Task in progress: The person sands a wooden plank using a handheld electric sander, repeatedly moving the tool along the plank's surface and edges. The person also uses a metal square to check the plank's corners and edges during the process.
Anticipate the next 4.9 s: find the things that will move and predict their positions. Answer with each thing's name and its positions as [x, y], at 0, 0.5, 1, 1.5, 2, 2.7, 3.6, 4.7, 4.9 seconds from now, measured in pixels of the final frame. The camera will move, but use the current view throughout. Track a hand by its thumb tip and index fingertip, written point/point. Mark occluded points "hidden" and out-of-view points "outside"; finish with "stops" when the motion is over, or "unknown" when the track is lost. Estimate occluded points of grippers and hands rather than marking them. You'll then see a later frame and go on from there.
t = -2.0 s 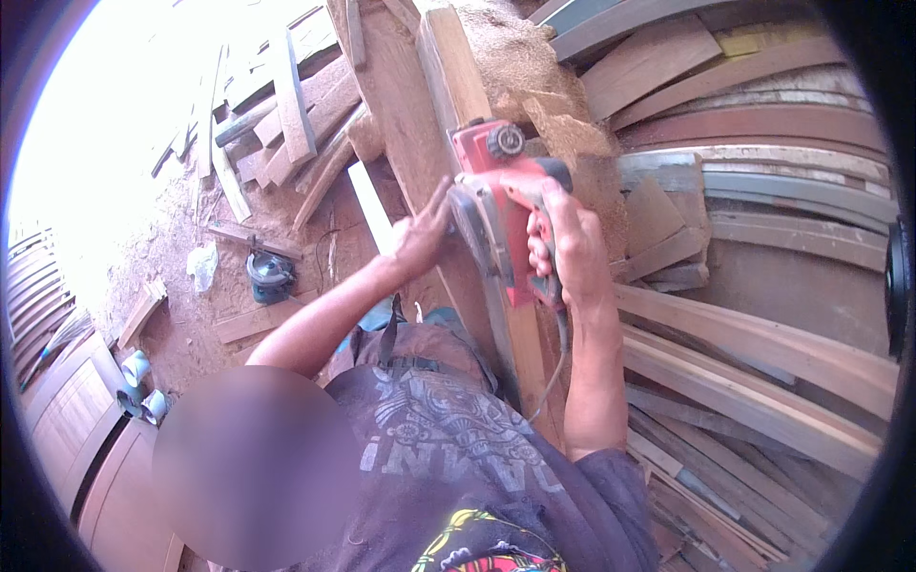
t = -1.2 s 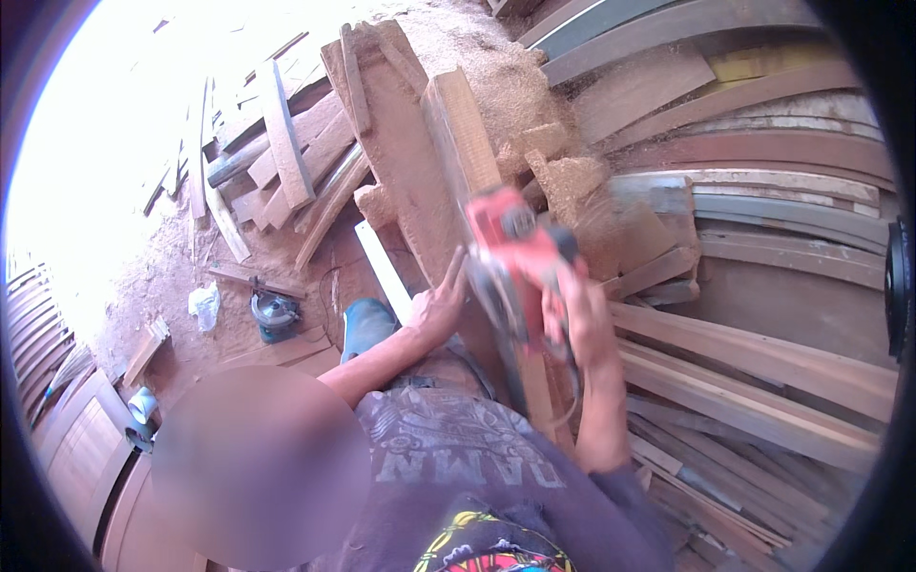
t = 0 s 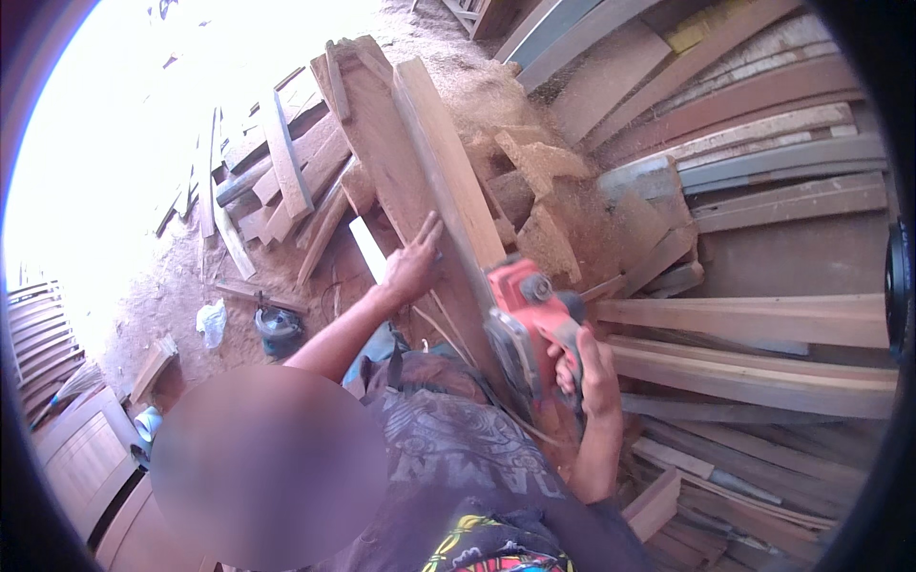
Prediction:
red handheld electric planer: [532, 326] [595, 456] [572, 447] [560, 468] [560, 468] [560, 468] [560, 468] [567, 447] [568, 438]
long pale wooden plank: [469, 222] [483, 281] [466, 282] [427, 286] [418, 292] [535, 391] [586, 402] [519, 400] [519, 400]
metal try square: [372, 255] [384, 287] [397, 320] [411, 353] [393, 382] [476, 433] [452, 414] [432, 368] [447, 373]
left hand: [439, 269]/[435, 223] [500, 337]/[452, 302] [502, 355]/[450, 301] [441, 362]/[399, 312] [410, 360]/[401, 344] [530, 404]/[510, 343] [525, 389]/[467, 304] [461, 341]/[421, 318] [471, 338]/[444, 327]
right hand: [589, 324]/[555, 349] [607, 453]/[580, 458] [582, 443]/[562, 449] [472, 414]/[485, 395] [433, 433]/[464, 404] [551, 489]/[620, 438] [573, 484]/[665, 441] [572, 442]/[597, 425] [571, 456]/[565, 448]

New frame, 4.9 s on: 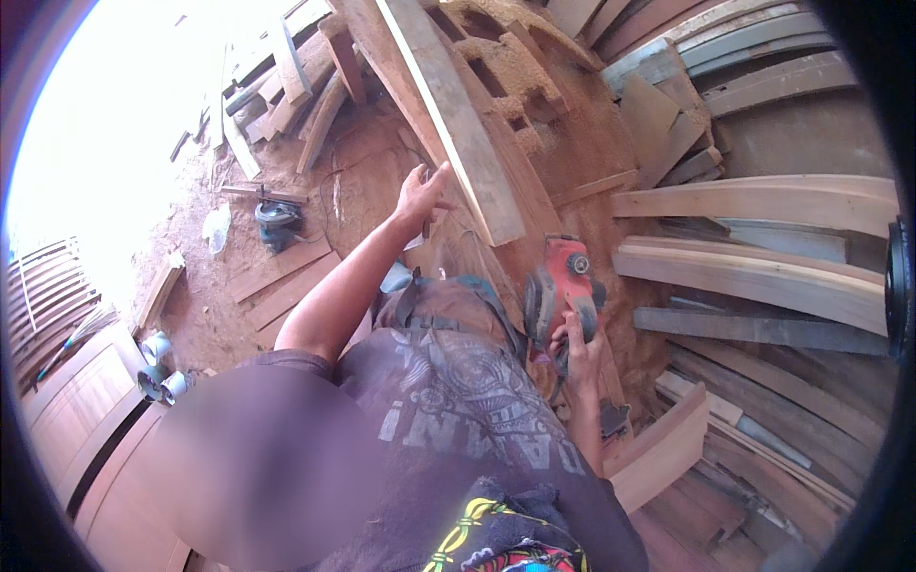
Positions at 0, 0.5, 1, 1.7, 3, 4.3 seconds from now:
red handheld electric planer: [567, 295] [541, 290] [460, 157] [511, 231] [432, 86] [527, 264]
left hand: [447, 165]/[426, 170] [447, 166]/[448, 180] [460, 171]/[454, 180] [462, 176]/[453, 183] [463, 174]/[452, 181] [468, 183]/[456, 192]
right hand: [571, 315]/[565, 313] [569, 315]/[555, 338] [488, 108]/[480, 147] [548, 238]/[539, 275] [453, 29]/[451, 76] [568, 283]/[550, 316]

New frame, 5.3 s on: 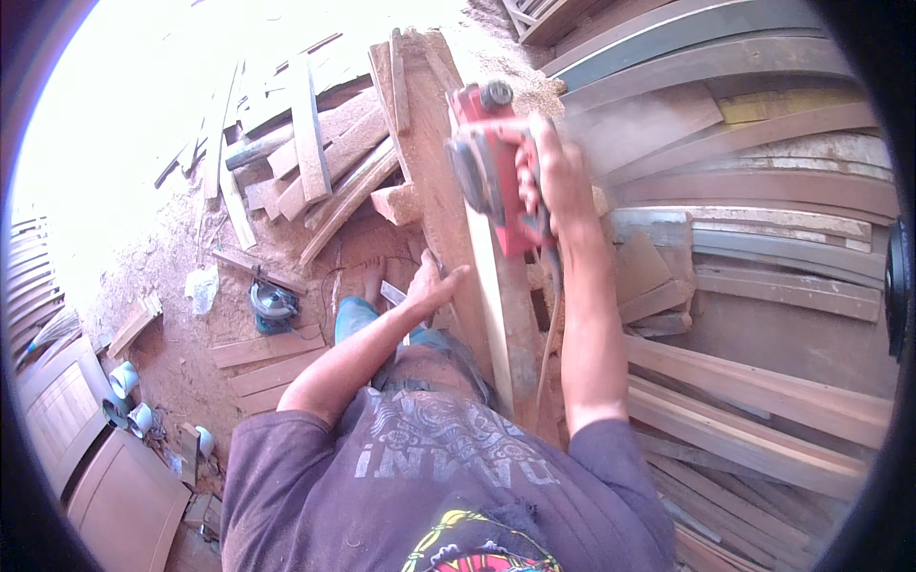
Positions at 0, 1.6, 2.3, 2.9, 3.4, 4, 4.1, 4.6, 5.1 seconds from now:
red handheld electric planer: [498, 164] [520, 309] [493, 181] [534, 469] [525, 323] [539, 477] [536, 467] [529, 332] [533, 480]
metal try square: [398, 296] [398, 284] [394, 287] [396, 272] [404, 279] [390, 279] [388, 277] [394, 279] [395, 280]
left hand: [464, 269]/[428, 251] [467, 268]/[435, 250] [464, 265]/[433, 249] [450, 228]/[425, 224] [449, 234]/[426, 232] [447, 232]/[419, 226] [445, 231]/[417, 227] [442, 232]/[417, 230] [451, 234]/[425, 232]
right hand: [538, 115]/[502, 144] [561, 327]/[542, 356] [534, 132]/[507, 170] [552, 492]/[542, 502] [558, 301]/[541, 332] [555, 499]/[544, 507] [554, 490]/[542, 501] [550, 308]/[528, 337] [549, 503]/[539, 514]

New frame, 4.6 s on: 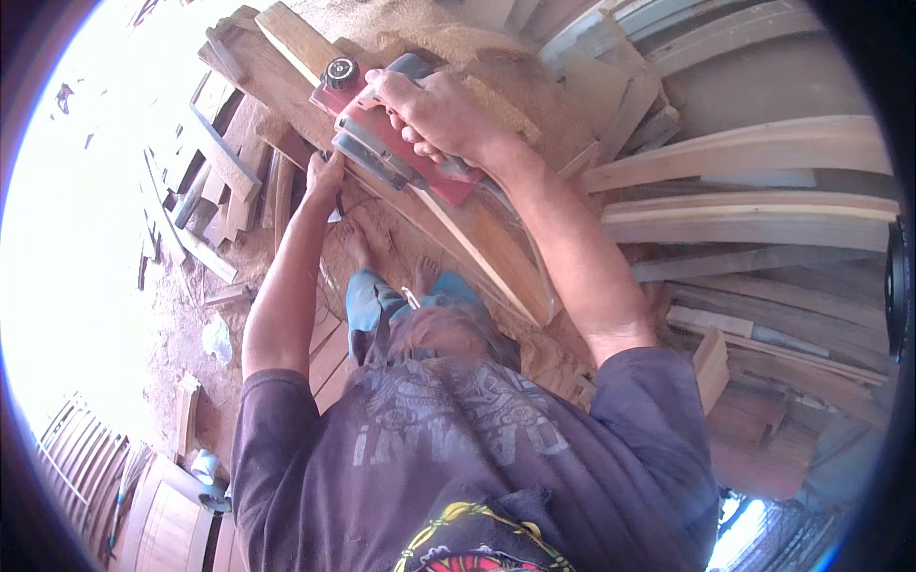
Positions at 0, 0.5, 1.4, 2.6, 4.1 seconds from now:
red handheld electric planer: [389, 129] [566, 330] [150, 36] [150, 7] [162, 12]
metal try square: [334, 210] [330, 208] [318, 209] [313, 203] [319, 200]
right hand: [382, 88]/[403, 138] [601, 349]/[599, 370] [297, 8]/[304, 49] outside/[271, 10] outside/[258, 4]

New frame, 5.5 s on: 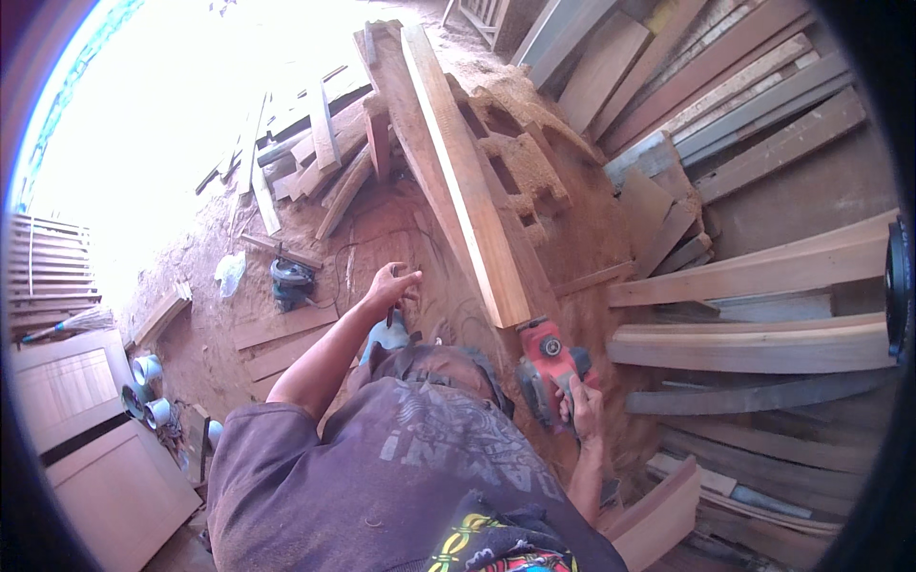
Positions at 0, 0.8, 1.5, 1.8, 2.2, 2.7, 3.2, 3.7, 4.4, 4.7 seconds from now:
red handheld electric planer: [552, 372] [567, 383] [567, 383] [567, 383] [567, 383] [567, 383] [542, 358] [553, 368] [401, 205] [413, 194]
long pale wooden plank: [465, 172] [470, 163] [501, 81] [484, 88] [482, 88] [471, 182] [484, 189] stops
metal try square: [394, 312] [445, 331] [460, 230] [458, 234] [451, 231] [385, 343] [429, 297] [446, 296] [460, 301] [452, 298]
left hand: [421, 274]/[404, 265] [489, 281]/[485, 289] [499, 146]/[509, 169] [480, 148]/[496, 170] [475, 150]/[488, 168] [422, 289]/[417, 300] [465, 248]/[452, 262] [472, 243]/[471, 263] [480, 250]/[479, 271] [480, 251]/[473, 268]
right hand: [575, 377]/[560, 397] [494, 312]/[529, 277] [517, 147]/[568, 102] [502, 153]/[557, 110] [493, 155]/[555, 101] [504, 328]/[536, 298] [563, 366]/[591, 351] [600, 390]/[570, 404] [519, 201]/[513, 237] [530, 228]/[528, 266]

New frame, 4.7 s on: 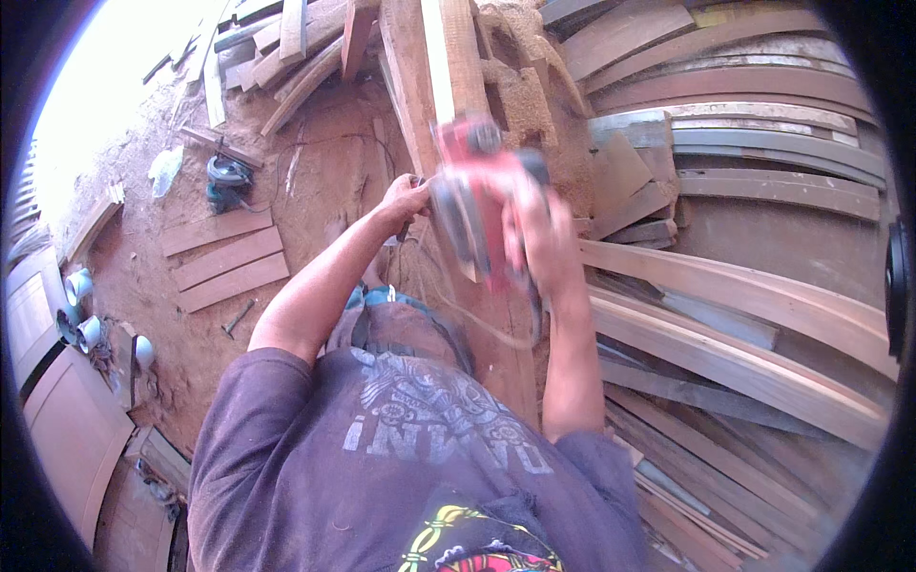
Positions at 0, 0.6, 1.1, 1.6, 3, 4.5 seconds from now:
red handheld electric planer: [484, 200] [481, 45] [514, 297] outside hidden [523, 369]
metal try square: [404, 226] [411, 231] [398, 235] [375, 121] [350, 112] [345, 241]
left hand: [447, 181]/[434, 197] [450, 186]/[435, 201] [445, 183]/[425, 193] [422, 74]/[399, 84] [425, 93]/[399, 89] [373, 192]/[364, 195]
right hand: [530, 191]/[510, 228] [515, 66]/[497, 112] [534, 338]/[519, 359] [521, 129]/[504, 168] outside [521, 345]/[502, 355]

